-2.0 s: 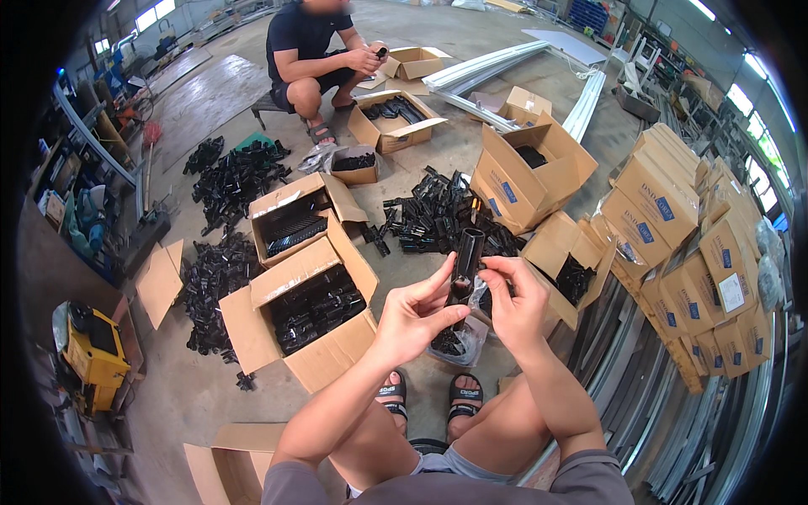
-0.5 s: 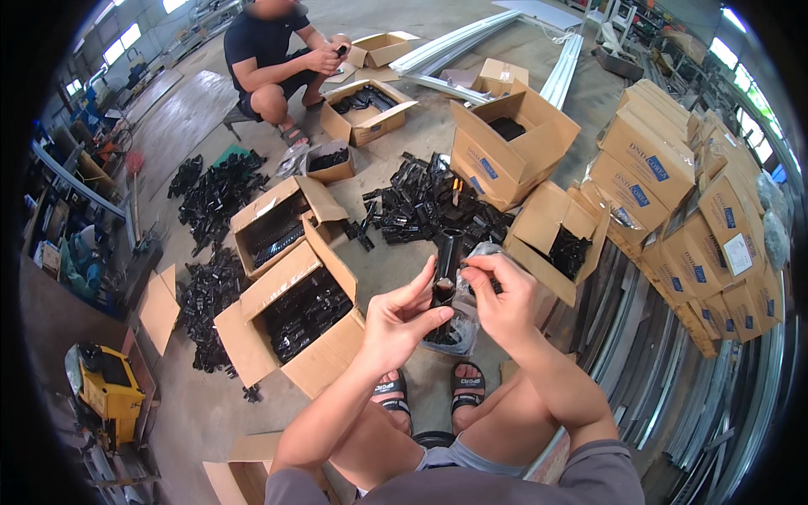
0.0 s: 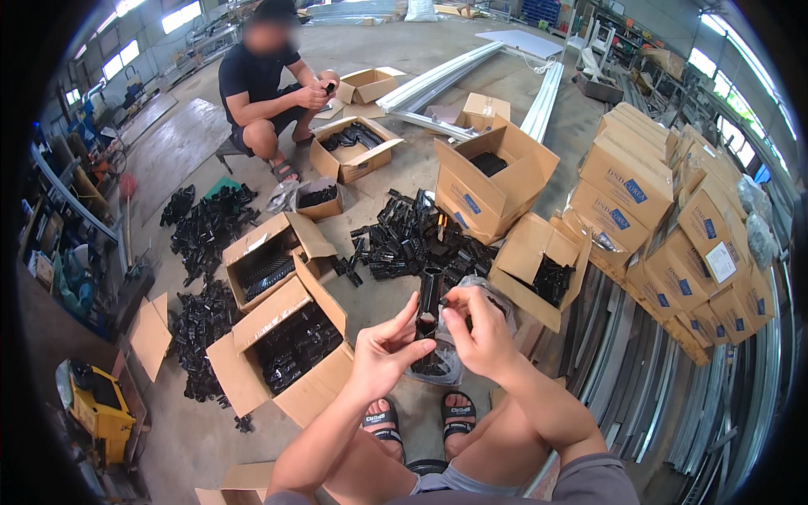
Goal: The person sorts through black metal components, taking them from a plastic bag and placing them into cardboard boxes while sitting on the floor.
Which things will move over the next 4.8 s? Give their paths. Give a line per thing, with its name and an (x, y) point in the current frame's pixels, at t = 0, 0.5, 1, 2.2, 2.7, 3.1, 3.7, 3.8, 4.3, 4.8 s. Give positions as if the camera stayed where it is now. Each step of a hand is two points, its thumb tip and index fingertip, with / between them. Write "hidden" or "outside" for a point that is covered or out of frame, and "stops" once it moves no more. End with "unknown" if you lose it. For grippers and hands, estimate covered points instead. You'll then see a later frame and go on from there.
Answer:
black metal tube connector: (429, 304) (435, 309) (432, 309) (402, 303) (432, 324) (433, 330) (421, 323) (418, 323) (404, 324) (393, 336)
left hand: (432, 348)/(419, 294) (434, 351)/(424, 299) (433, 348)/(423, 296) (397, 307)/(406, 311) (433, 347)/(428, 318) (441, 357)/(431, 321) (425, 352)/(417, 312) (421, 352)/(413, 312) (406, 348)/(403, 309) (397, 355)/(400, 323)
right hand: (449, 308)/(452, 301) (450, 306)/(455, 304) (450, 309)/(455, 306) (416, 361)/(402, 346) (440, 318)/(437, 295) (441, 318)/(439, 299) (435, 311)/(430, 298) (431, 311)/(426, 297) (466, 285)/(462, 283) (484, 314)/(484, 311)

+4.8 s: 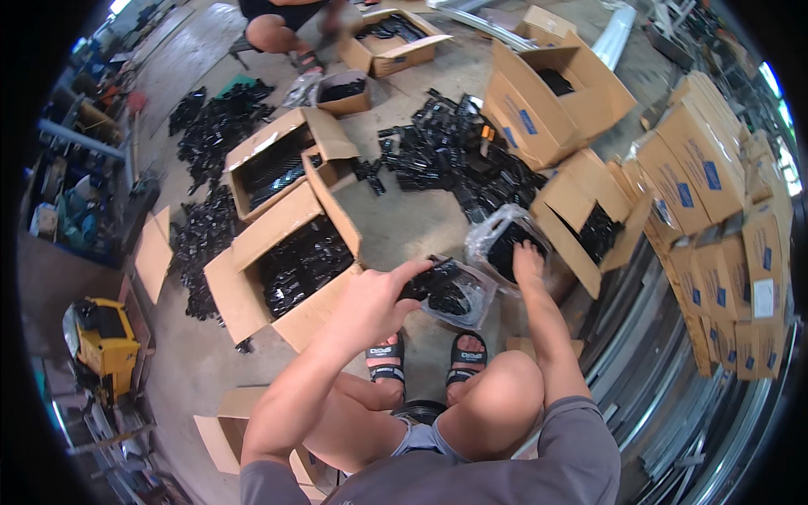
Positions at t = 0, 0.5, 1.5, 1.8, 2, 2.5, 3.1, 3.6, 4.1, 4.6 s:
black metal tube connector: (417, 280) (435, 281) (459, 273) (452, 291) (449, 297) (451, 288) (457, 279) (463, 284) (428, 283) (402, 281)
left hand: (417, 305)/(427, 265) (424, 303)/(431, 266) (437, 303)/(443, 264) (439, 310)/(445, 270) (438, 315)/(440, 276) (440, 313)/(445, 267) (447, 308)/(454, 251) (459, 318)/(463, 260) (417, 294)/(431, 247) (395, 295)/(399, 249)
right hand: (519, 251)/(519, 247) (524, 253)/(524, 247) (507, 259)/(498, 244) (471, 281)/(470, 271) (462, 286)/(461, 278) (477, 275)/(477, 256) (493, 263)/(483, 245) (496, 258)/(486, 243) (497, 231)/(491, 229) (449, 298)/(446, 292)

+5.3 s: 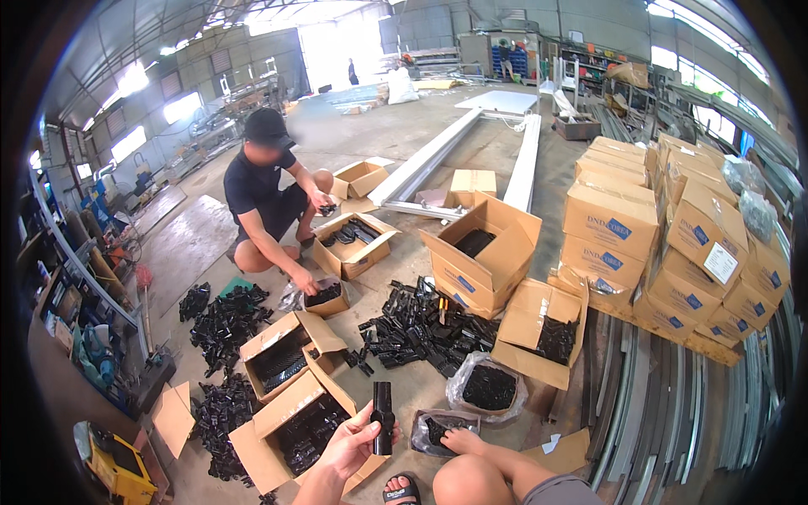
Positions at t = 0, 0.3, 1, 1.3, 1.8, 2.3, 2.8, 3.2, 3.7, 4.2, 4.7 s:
black metal tube connector: (381, 418) (383, 417) (397, 415) (396, 411) (387, 401) (404, 405) (408, 404) (421, 399) (413, 404) stops
left hand: (378, 424)/(383, 402) (380, 422)/(383, 397) (392, 422)/(393, 391) (391, 420)/(393, 387) (386, 413)/(378, 377) (406, 415)/(391, 381) (413, 419)/(396, 384) (422, 418)/(406, 383) (416, 418)/(403, 384) stops
right hand: (448, 443)/(448, 442) (451, 444)/(450, 442) (470, 397)/(471, 396) (509, 266)/(513, 263) (409, 391)/(405, 380) (415, 392)/(416, 382) (423, 393)/(420, 383) (431, 393)/(432, 384) (426, 396)/(429, 387) (425, 394)/(428, 390) (421, 400)/(426, 391)

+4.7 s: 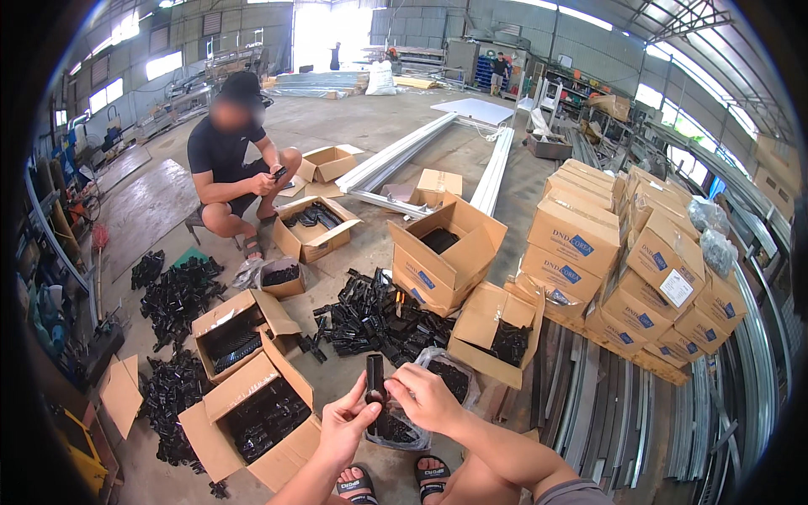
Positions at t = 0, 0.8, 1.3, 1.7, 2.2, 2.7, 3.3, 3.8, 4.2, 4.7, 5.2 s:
black metal tube connector: (375, 391) (376, 392) (375, 394) (377, 391) (367, 388) (235, 394) (230, 431) (241, 434) hidden hidden hidden
left hand: (378, 408)/(364, 375) (379, 406)/(367, 374) (378, 407)/(367, 374) (378, 408)/(363, 374) (364, 400)/(353, 374) (221, 405)/(217, 376) (220, 447)/(215, 413) (246, 441)/(239, 425) (250, 432)/(249, 419) (276, 420)/(267, 405) (277, 409)/(274, 393)
right hand: (388, 386)/(393, 378) (388, 383)/(391, 378) (387, 384)/(390, 379) (388, 383)/(390, 379) (388, 381)/(388, 377) (390, 396)/(384, 390) (376, 404)/(373, 399) (402, 400)/(397, 392) (421, 433)/(418, 423) (421, 429)/(420, 422) (424, 421)/(421, 415)

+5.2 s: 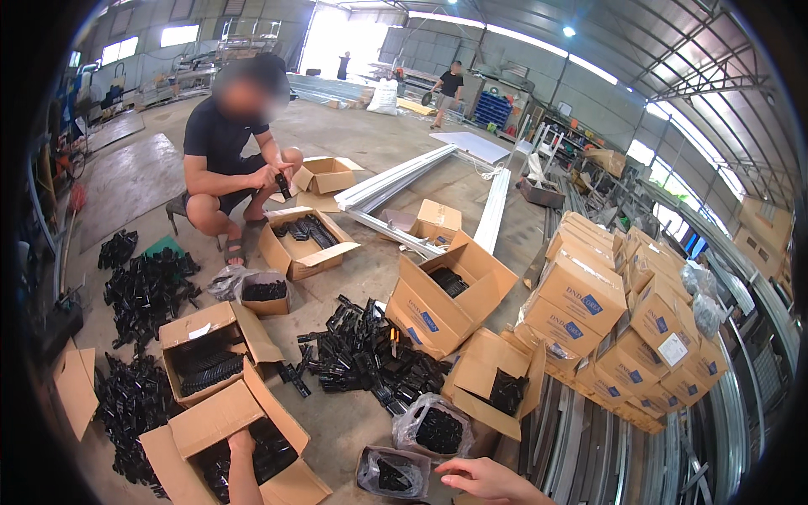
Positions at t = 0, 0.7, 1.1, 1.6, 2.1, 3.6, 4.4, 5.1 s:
left hand: (250, 437)/(247, 419) (237, 443)/(233, 442) (243, 438)/(241, 443) (248, 430)/(236, 434) (242, 430)/(235, 428) outside outside outside
right hand: (447, 479)/(440, 471) (456, 481)/(449, 472) (454, 482)/(447, 474) (453, 481)/(445, 472) (454, 480)/(447, 471) (450, 457)/(444, 456) (464, 433)/(470, 438) (483, 410)/(483, 414)

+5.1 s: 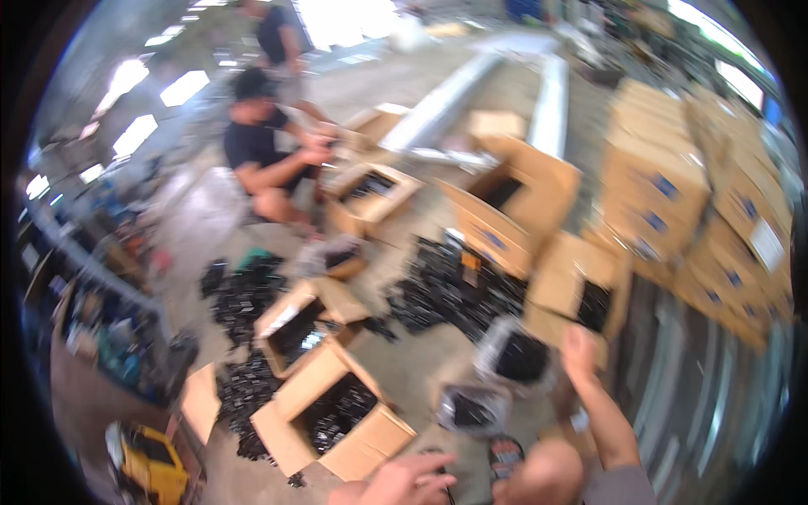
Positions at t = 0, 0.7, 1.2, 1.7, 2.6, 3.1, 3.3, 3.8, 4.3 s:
black metal tube connector: hidden hidden hidden hidden hidden hidden hidden (431, 348) (454, 376)
left hand: (444, 476)/(442, 454) (462, 471)/(472, 451) (458, 473)/(464, 451) (464, 504)/(470, 474) (471, 481)/(480, 450) (471, 479)/(481, 443) (479, 467)/(485, 429) (442, 394)/(408, 366) (470, 412)/(464, 376)
right hand: (566, 333)/(567, 337) (489, 419)/(490, 416) (493, 412)/(495, 408) (502, 406)/(502, 405) (482, 332)/(481, 331) (479, 332)/(481, 332) (481, 332)/(483, 328) (431, 351)/(442, 350) (466, 372)/(469, 356)

